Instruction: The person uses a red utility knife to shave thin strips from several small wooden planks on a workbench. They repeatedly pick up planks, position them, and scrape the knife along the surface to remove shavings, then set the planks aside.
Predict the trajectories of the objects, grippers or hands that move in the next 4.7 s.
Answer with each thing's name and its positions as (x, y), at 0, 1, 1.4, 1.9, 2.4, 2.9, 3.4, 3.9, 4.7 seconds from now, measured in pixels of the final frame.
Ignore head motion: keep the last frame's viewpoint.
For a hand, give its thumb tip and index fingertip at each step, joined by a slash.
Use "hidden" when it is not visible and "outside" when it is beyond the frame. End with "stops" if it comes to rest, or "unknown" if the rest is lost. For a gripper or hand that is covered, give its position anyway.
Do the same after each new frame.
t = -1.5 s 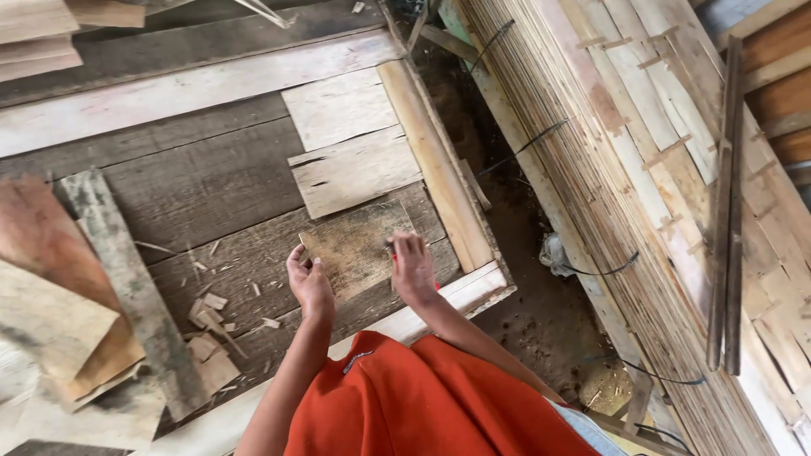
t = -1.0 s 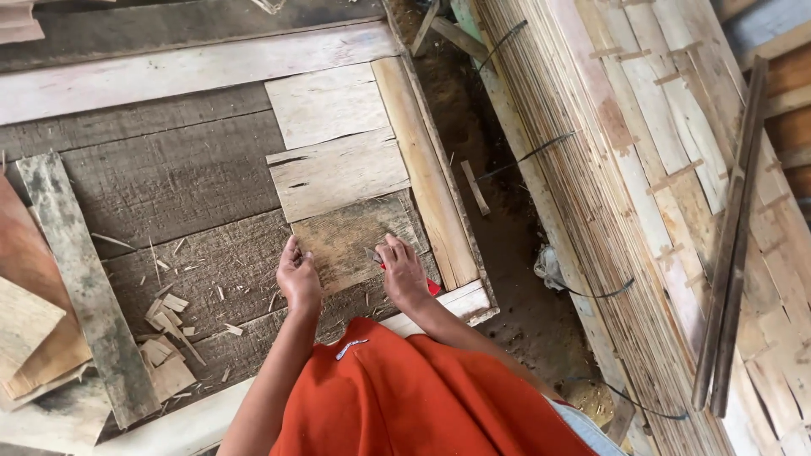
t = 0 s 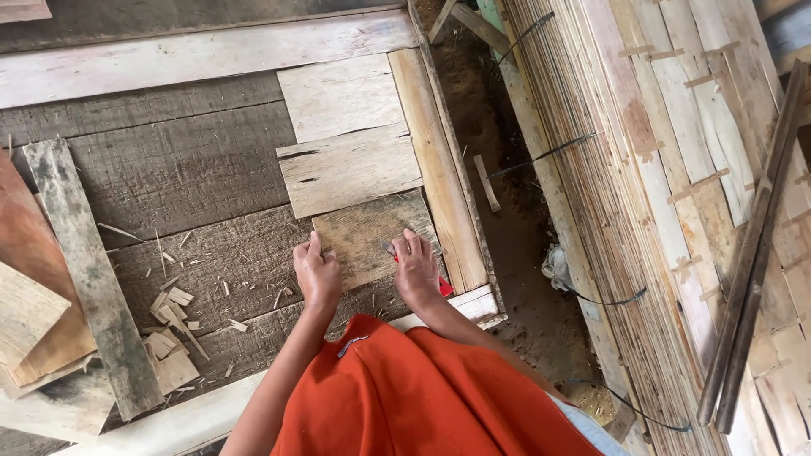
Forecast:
red utility knife: (419, 269) (419, 271) (420, 268) (419, 269) (425, 263) (426, 262) (428, 258) (387, 215) (392, 183)
left hand: (334, 260)/(316, 235) (332, 260)/(319, 234) (337, 252)/(319, 233) (331, 259)/(319, 236) (333, 260)/(317, 235) (334, 263)/(319, 235) (307, 234)/(296, 215) (304, 219)/(304, 192) (305, 216)/(299, 190)
right hand: (404, 263)/(394, 248) (403, 263)/(394, 250) (404, 260)/(397, 246) (401, 263)/(395, 249) (411, 256)/(404, 237) (412, 257)/(404, 238) (415, 251)/(406, 236) (371, 213)/(386, 211) (388, 189)/(396, 190)

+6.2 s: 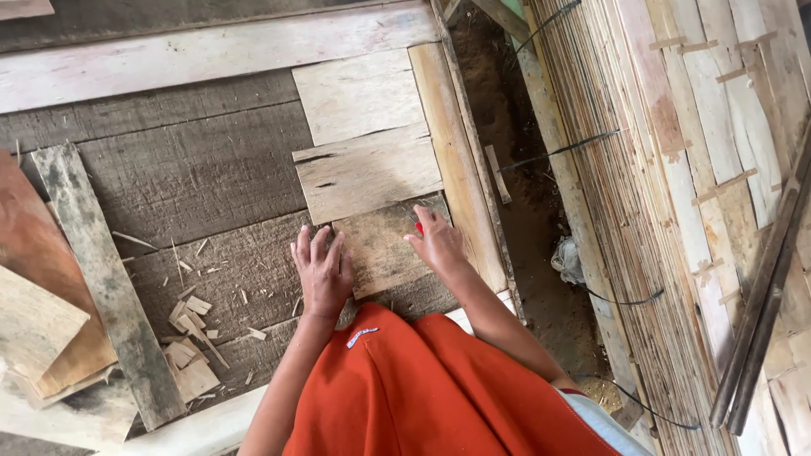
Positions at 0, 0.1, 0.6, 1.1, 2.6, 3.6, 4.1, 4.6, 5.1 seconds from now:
red utility knife: (419, 228) (422, 232) (450, 244) (449, 246) (448, 249) (439, 259) (424, 267) (319, 296) (174, 346)
left hand: (349, 253)/(342, 237) (350, 259)/(343, 237) (347, 275)/(337, 259) (349, 275)/(339, 257) (352, 273)/(335, 250) (353, 272)/(336, 250) (343, 274)/(329, 256) (289, 306)/(279, 288) (81, 371)/(28, 354)
right hand: (407, 243)/(414, 214) (411, 248)/(415, 218) (442, 259)/(442, 231) (439, 262)/(441, 231) (442, 261)/(446, 239) (437, 269)/(435, 254) (421, 275)/(422, 266) (314, 304)/(311, 291) (129, 350)/(150, 307)

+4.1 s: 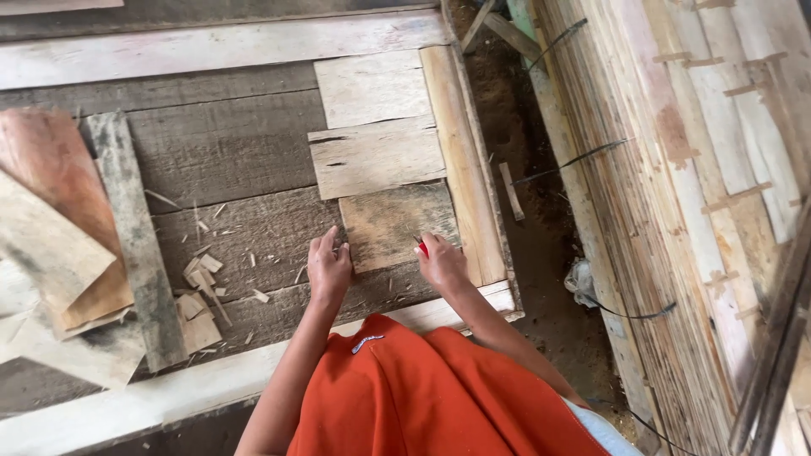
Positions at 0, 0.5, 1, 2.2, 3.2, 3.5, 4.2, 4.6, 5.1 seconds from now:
red utility knife: (423, 248) (320, 262) (184, 294) (112, 251) (137, 260) (150, 253) (173, 251) (149, 249) (177, 262)
long pale veneer with gray speckles: (38, 241) (38, 241) (38, 241) outside outside outside stops
long reddish veneer sheet: (66, 203) (66, 203) (66, 203) outside outside outside stops
left hand: (345, 246)/(334, 230) (292, 272)/(285, 253) (101, 307)/(59, 285) outside outside (35, 273)/(45, 260) (76, 302)/(40, 253) (43, 301)/(35, 256) (71, 292)/(81, 278)
right hand: (420, 255)/(422, 247) (315, 269)/(313, 257) (145, 291)/(168, 258) (79, 243)/(82, 218) (95, 259)/(125, 249) (115, 245)/(135, 234) (136, 244)/(159, 233) (113, 244)/(127, 239) (147, 259)/(167, 245)

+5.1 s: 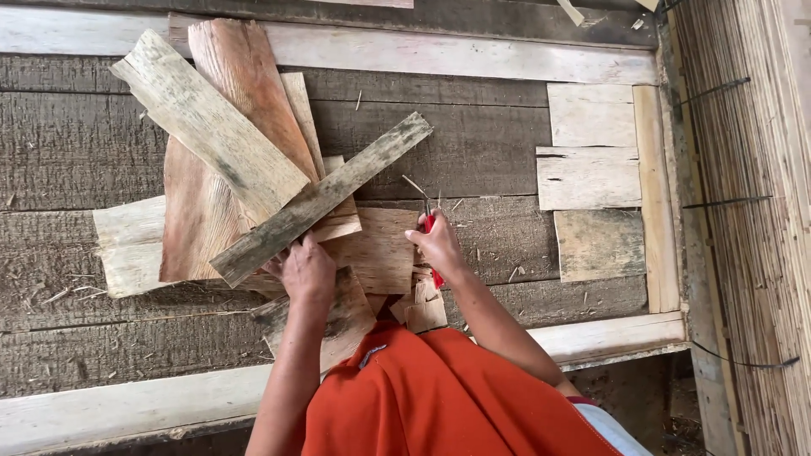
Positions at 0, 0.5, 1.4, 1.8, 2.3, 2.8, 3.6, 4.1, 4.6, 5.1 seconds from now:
red utility knife: (432, 246) (472, 222) (462, 247) (436, 258) (458, 264) (538, 237) (446, 252) (413, 263) (419, 260) (364, 279)
long narrow gray wood strip: (323, 199) (323, 199) (323, 199) (323, 199) (323, 199) (323, 199) (323, 199) (323, 199) (323, 199) (175, 238)
long cream veneer sheet: (228, 251) (219, 246) (65, 237) stops
square veneer with dark knot: (319, 319) (319, 319) (319, 319) (319, 319) (319, 319) (319, 319) (334, 306) (322, 300) (286, 307) (286, 307)
rectangular tan veneer sheet: (367, 251) (380, 229) (373, 230) (378, 221) (394, 236) (419, 242) (465, 195) stops
left hand: (313, 257)/(313, 245) (328, 246)/(319, 246) (390, 287)/(396, 244) (378, 277)/(382, 257) (440, 296)/(439, 285) (393, 311)/(394, 266) (333, 302)/(300, 287) (279, 290)/(234, 283) (262, 280)/(236, 272) (214, 235)/(209, 243)
right hand: (409, 240)/(420, 229) (452, 204)/(461, 194) (434, 242)/(445, 229) (422, 266)/(412, 245) (438, 261)/(437, 260) (518, 237)/(522, 226) (439, 260)/(442, 245) (409, 261)/(414, 252) (415, 259)/(422, 262) (351, 236)/(362, 239)

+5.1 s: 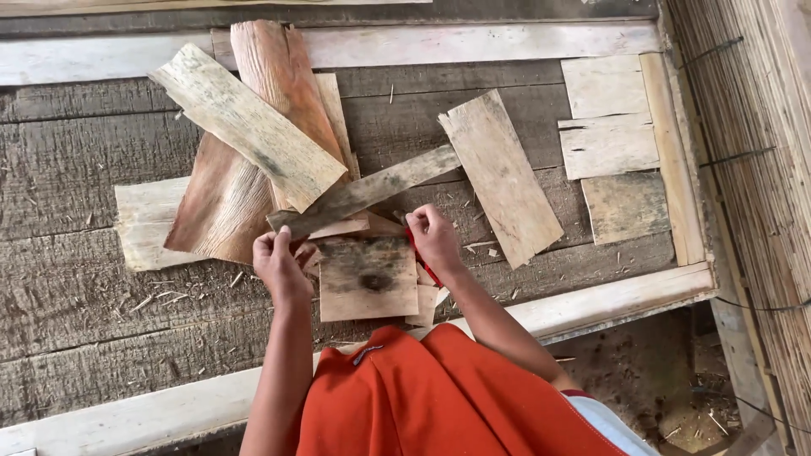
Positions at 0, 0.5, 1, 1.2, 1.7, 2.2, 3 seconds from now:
red utility knife: (421, 256) (404, 254) (419, 254) (425, 254) (380, 292) (332, 286) (392, 271)
long narrow gray wood strip: (365, 193) (388, 185) (444, 152) (417, 161) (313, 175) (371, 165) (327, 172)
left hand: (285, 228)/(280, 236) (307, 242)/(323, 236) (415, 276)/(435, 257) (425, 262)/(437, 244) (381, 295)/(391, 271) (339, 282)/(341, 254) (399, 269)/(402, 242)
right hand: (405, 217)/(414, 220) (380, 225)/(384, 210) (467, 242)/(469, 229) (437, 250)/(445, 230) (349, 254)/(346, 245) (395, 255)/(397, 226) (386, 260)/(397, 244)

